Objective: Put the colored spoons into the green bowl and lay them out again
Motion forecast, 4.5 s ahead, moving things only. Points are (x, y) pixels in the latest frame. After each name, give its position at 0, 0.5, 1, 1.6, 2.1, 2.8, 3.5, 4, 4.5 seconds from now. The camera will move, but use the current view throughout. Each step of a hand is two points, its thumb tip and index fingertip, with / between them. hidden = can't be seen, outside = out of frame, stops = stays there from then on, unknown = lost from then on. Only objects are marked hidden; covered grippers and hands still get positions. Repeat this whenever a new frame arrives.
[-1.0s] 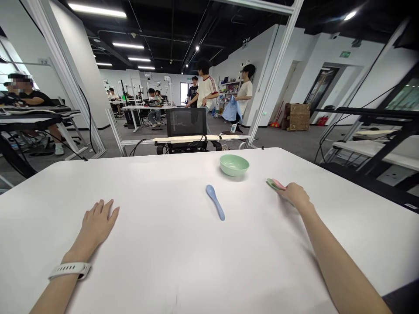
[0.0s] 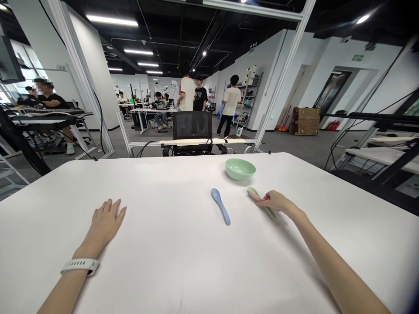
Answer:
pink plastic spoon: (259, 199) (259, 199) (259, 198) (266, 191) (275, 193) (287, 196) (288, 196) (293, 201) (293, 201)
right hand: (256, 206)/(266, 203) (257, 205)/(264, 202) (257, 204)/(265, 201) (262, 193)/(268, 194) unknown

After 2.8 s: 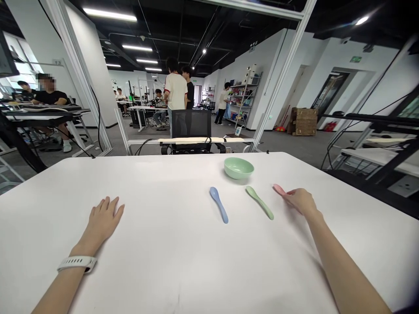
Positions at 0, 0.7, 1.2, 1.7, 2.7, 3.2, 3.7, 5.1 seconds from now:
pink plastic spoon: (284, 194) (285, 195) (290, 200) stops
right hand: (269, 183)/(282, 198) (274, 183)/(284, 197) (233, 201)/(228, 187) (223, 226)/(214, 201) (223, 228)/(214, 202) (223, 225)/(215, 200) (227, 204)/(223, 200) (219, 219)/(214, 206)

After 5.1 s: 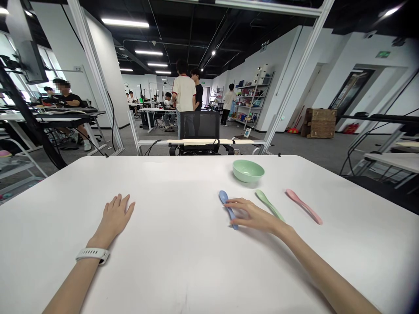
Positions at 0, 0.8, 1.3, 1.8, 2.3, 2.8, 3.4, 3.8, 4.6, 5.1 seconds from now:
blue plastic spoon: (228, 208) (229, 209) (229, 209) (229, 209) (229, 209) (229, 206) (253, 170) (248, 173) (256, 176) (256, 176)
right hand: (227, 222)/(222, 208) (230, 216)/(225, 208) (271, 189)/(263, 185) (269, 196)/(262, 194) (269, 195)/(262, 193) (224, 205)/(227, 198) (250, 171)/(249, 173) (252, 170)/(251, 176) (270, 198)/(262, 194) (265, 172)/(258, 170)

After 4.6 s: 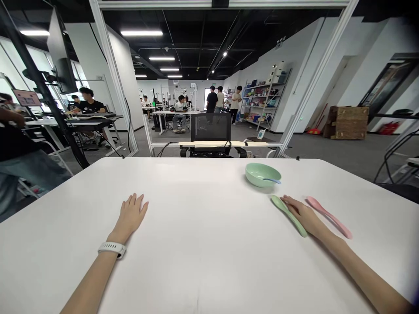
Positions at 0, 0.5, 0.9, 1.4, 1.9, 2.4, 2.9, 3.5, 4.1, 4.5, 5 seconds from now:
blue plastic spoon: (272, 181) (272, 181) (261, 177) (262, 176) (261, 172) (291, 196) (283, 211) (256, 213) (253, 213) (279, 201) (282, 212)
green plastic spoon: (289, 215) (289, 215) (289, 215) (289, 215) (289, 215) (289, 215) (275, 211) (251, 215) stops
right hand: (287, 204)/(278, 200) (281, 176)/(274, 174) (258, 175)/(260, 178) (259, 177)/(258, 175) (255, 167)/(258, 168) (283, 196)/(286, 194) (277, 214)/(281, 219) (248, 211)/(257, 221) (245, 210)/(254, 217) (273, 201)/(276, 203) (277, 209)/(280, 210)

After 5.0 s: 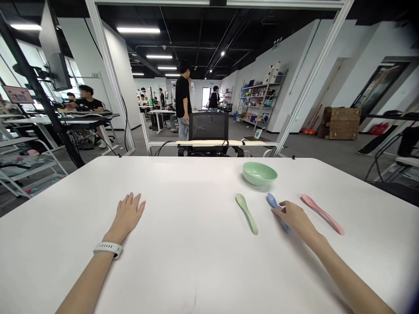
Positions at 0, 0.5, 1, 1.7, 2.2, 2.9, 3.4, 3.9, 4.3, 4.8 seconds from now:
right hand: (273, 207)/(275, 208) (268, 203)/(278, 208) (275, 202)/(278, 207) (282, 201)/(274, 200) (281, 201)/(274, 197) (281, 198)/(275, 194) (249, 209)/(245, 211) (249, 211)/(245, 212) (249, 211)/(245, 213) (277, 197)/(272, 194)

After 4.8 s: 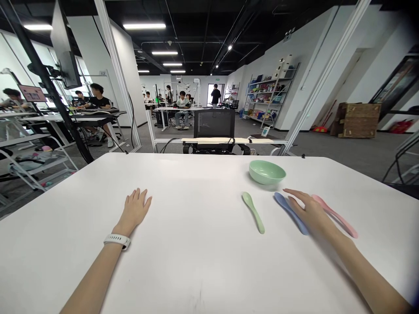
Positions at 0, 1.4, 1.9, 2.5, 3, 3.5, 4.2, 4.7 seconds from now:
blue plastic spoon: (291, 212) (291, 212) (289, 209) (277, 170) (271, 176) (276, 177) (276, 177) (284, 184)
right hand: (285, 197)/(279, 193) (288, 200)/(281, 198) (281, 207)/(280, 200) (278, 171)/(276, 177) (273, 166)/(272, 170) (288, 203)/(283, 200) (288, 176)/(283, 175) unknown

